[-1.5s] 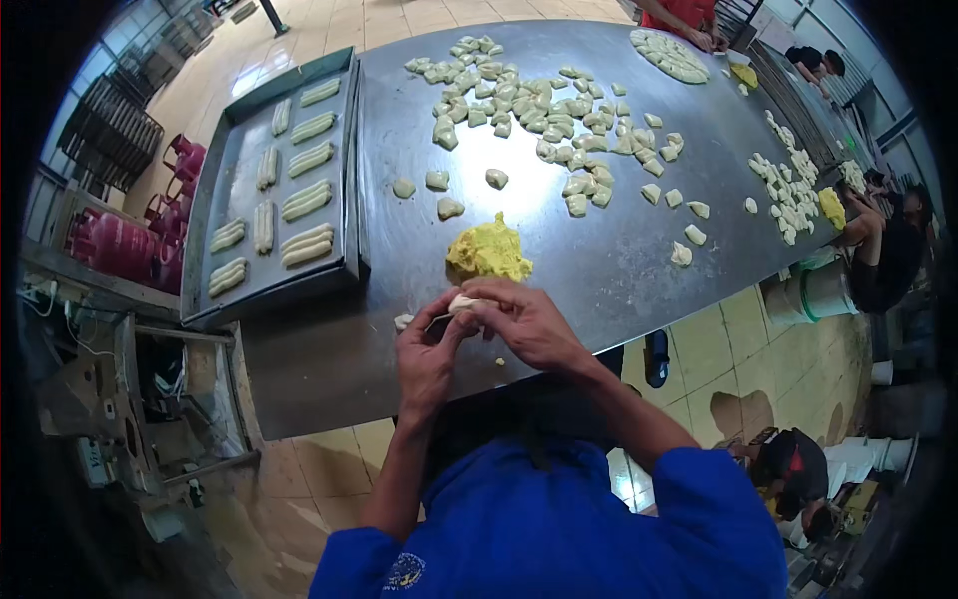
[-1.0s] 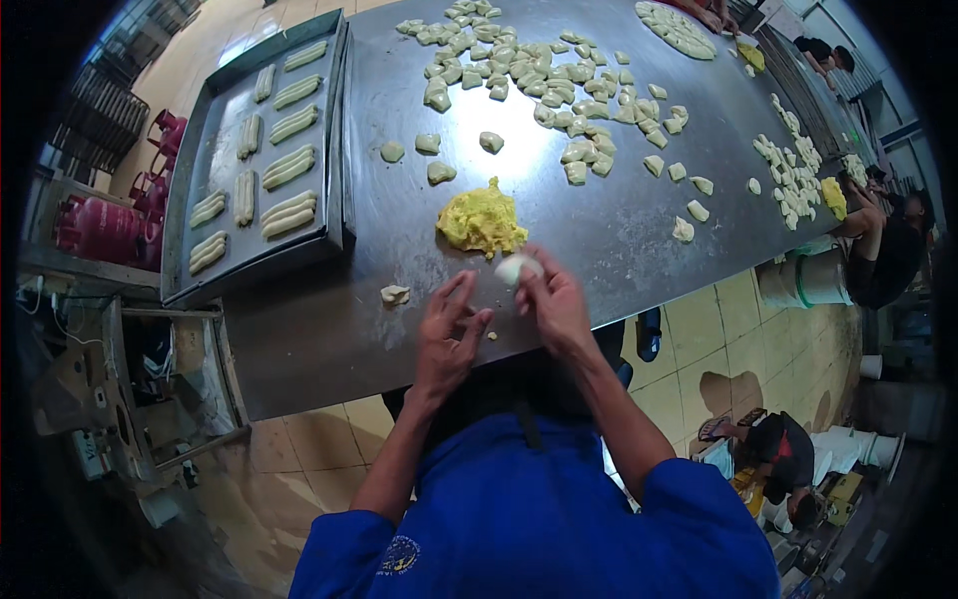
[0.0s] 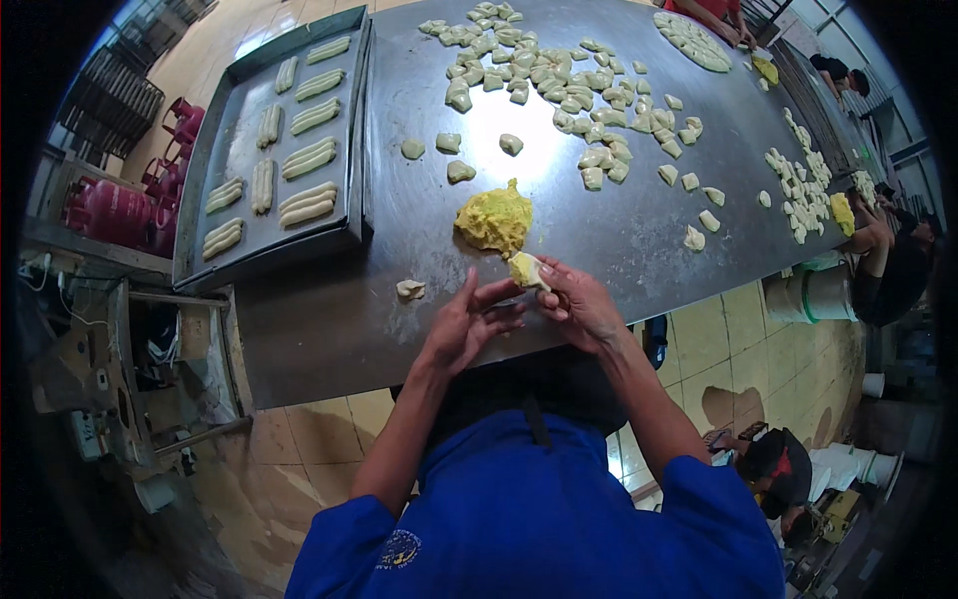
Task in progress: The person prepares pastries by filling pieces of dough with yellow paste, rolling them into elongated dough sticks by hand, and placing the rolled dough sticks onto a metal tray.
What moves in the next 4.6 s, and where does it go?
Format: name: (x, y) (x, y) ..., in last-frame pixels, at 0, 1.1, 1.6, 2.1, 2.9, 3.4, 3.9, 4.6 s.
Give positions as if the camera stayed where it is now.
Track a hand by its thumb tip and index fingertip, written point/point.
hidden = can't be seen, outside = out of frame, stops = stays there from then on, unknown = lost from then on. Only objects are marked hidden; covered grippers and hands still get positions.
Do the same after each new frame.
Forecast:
pale dough piece: (528, 273) (595, 293) (611, 279) (615, 284) (619, 286) (621, 281) (617, 277) (612, 266)
left hand: (490, 277)/(516, 280) (573, 283)/(575, 283) (583, 274)/(564, 262) (590, 274)/(565, 262) (592, 278)/(552, 262) (590, 279)/(550, 266) (589, 270)/(549, 261) (593, 260)/(553, 244)
right hand: (547, 266)/(530, 259) (585, 298)/(584, 277) (620, 280)/(642, 260) (608, 281)/(624, 263) (597, 285)/(615, 268) (604, 275)/(620, 264) (603, 267)/(621, 263) (598, 258)/(621, 254)

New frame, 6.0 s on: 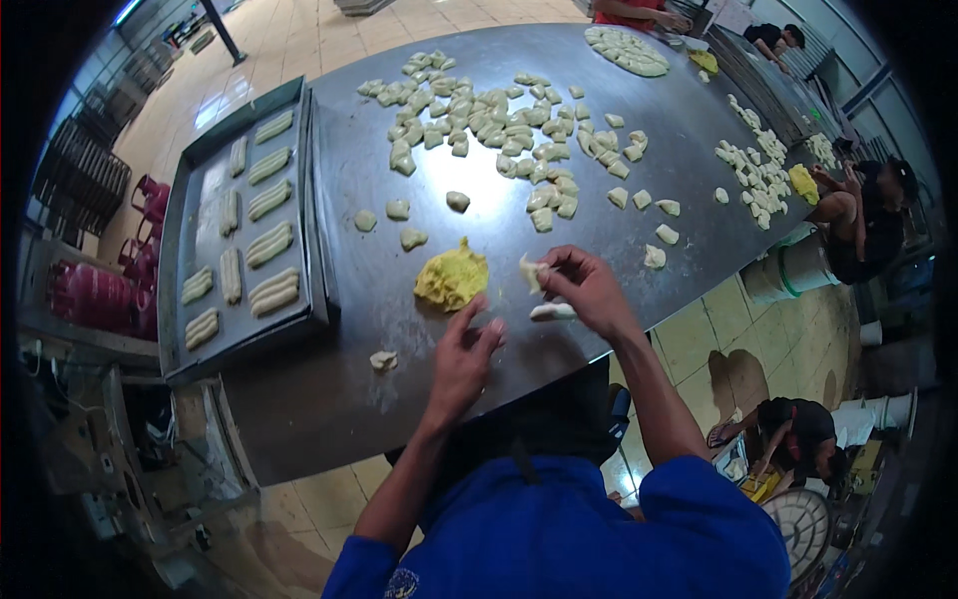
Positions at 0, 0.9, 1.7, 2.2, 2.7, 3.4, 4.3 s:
pale dough piece: (531, 273) (495, 252) (480, 255) (475, 295) (470, 298) (549, 282) (557, 279)
left hand: (493, 324)/(487, 307) (427, 384)/(416, 364) (434, 382)/(432, 371) (430, 313)/(464, 312) (457, 306)/(464, 290) (547, 274)/(523, 262) (554, 272)/(516, 265)
right hand: (542, 276)/(540, 267) (485, 261)/(499, 232) (471, 261)/(484, 232) (490, 280)/(474, 273) (484, 298)/(482, 280) (554, 278)/(566, 265) (566, 275)/(590, 260)

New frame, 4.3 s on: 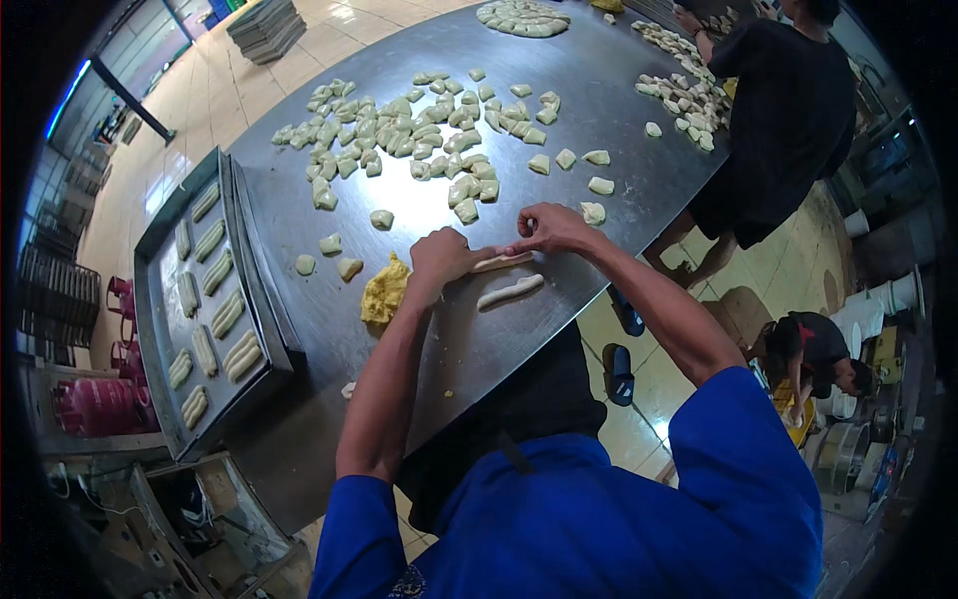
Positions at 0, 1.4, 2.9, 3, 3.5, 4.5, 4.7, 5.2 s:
pale dough piece: (503, 262) (498, 258) (497, 246) (493, 247) (494, 251) (509, 276) stops
left hand: (497, 256)/(460, 260) (493, 254)/(452, 265) (477, 252)/(446, 259) (470, 247)/(445, 257) (472, 275)/(460, 270) (481, 290)/(482, 271) (488, 307)/(488, 283) (501, 306)/(498, 280)
right hand: (510, 255)/(532, 233) (507, 243)/(527, 234) (514, 228)/(539, 227) (517, 224)/(540, 232) (527, 251)/(537, 242) (535, 266)/(531, 261) (539, 282)/(529, 273) (526, 287)/(520, 266)

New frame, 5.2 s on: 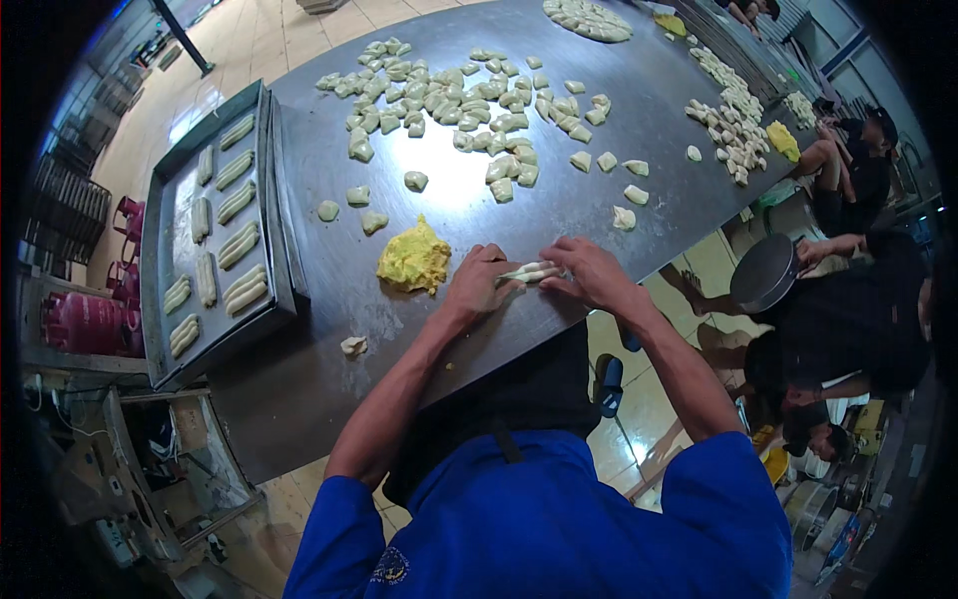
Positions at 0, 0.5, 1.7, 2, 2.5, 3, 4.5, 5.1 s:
pale dough piece: (501, 190) (506, 187) (458, 241) (449, 242) (462, 227) (443, 267) (522, 238) (525, 238)
left hand: (519, 290)/(521, 264) (546, 283)/(542, 246) (400, 366)/(391, 350) (401, 363)/(398, 352) (413, 350)/(412, 337) (405, 258)/(431, 246) (515, 232)/(483, 232) (521, 236)/(480, 236)
right hand: (548, 276)/(546, 254) (506, 186)/(513, 177) (448, 249)/(457, 212) (437, 241)/(452, 211) (449, 227)/(460, 198) (462, 252)/(445, 249) (529, 233)/(555, 219) (533, 231)/(556, 219)

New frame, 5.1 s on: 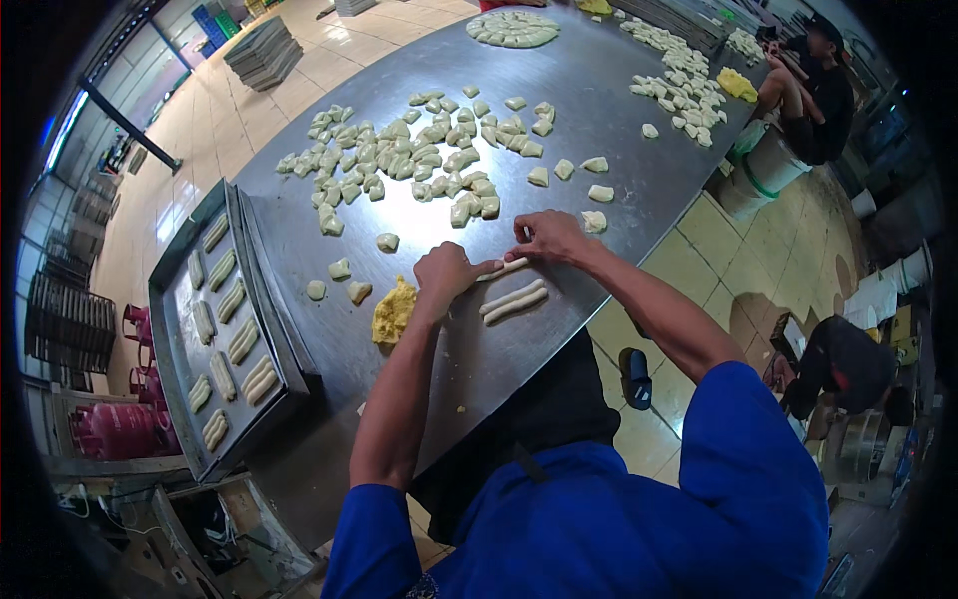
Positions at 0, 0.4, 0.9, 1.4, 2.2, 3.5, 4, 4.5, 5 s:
pale dough piece: (516, 305) (516, 305) (516, 305) (516, 305) (516, 305) (512, 302) (520, 302) (327, 346) (160, 344)
pale dough piece: (512, 297) (512, 297) (512, 297) (512, 297) (512, 297) (510, 293) (518, 293) (320, 343) (158, 343)
pale dough piece: (503, 270) (499, 268) (497, 263) (499, 263) (495, 258) (513, 283) (527, 277) (335, 315) (159, 334)
left hand: (499, 269)/(461, 278) (497, 263)/(460, 275) (493, 258)/(456, 273) (490, 257)/(451, 271) (475, 270)/(474, 250) (506, 317)/(493, 278) (519, 308)/(510, 285) (374, 407)/(339, 396) (346, 478)/(336, 478)
right hand: (509, 260)/(529, 241) (506, 253)/(527, 240) (503, 252)/(524, 238) (501, 251)/(522, 237) (519, 250)/(517, 245) (550, 291)/(534, 264) (538, 282)/(537, 273) (320, 289)/(325, 269) (152, 313)/(156, 313)

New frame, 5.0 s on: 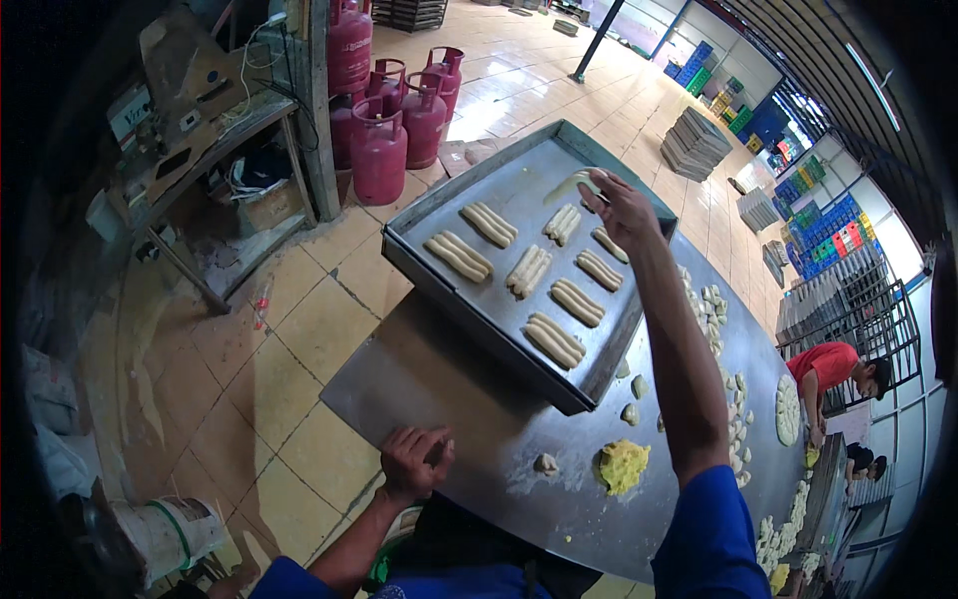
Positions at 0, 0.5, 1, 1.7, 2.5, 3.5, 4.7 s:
pale dough piece: (572, 187) (515, 200) stops
pale dough piece: (572, 183) (518, 196) stops
pale dough piece: (573, 178) (522, 192) stops
pale dough piece: hidden hidden hidden hidden (668, 457) (630, 483) (616, 508)
left hand: (451, 442)/(446, 429) (451, 443)/(449, 436) (455, 442)/(450, 439) (439, 430)/(431, 433) (519, 474)/(519, 459) (538, 489)/(550, 471) (608, 491)/(613, 496)
right hand: (598, 172)/(588, 170) (536, 201)/(536, 202) (527, 194)/(515, 165) (660, 390)/(666, 382) (662, 453)/(660, 445) (633, 480)/(648, 466) (629, 514)/(615, 506)

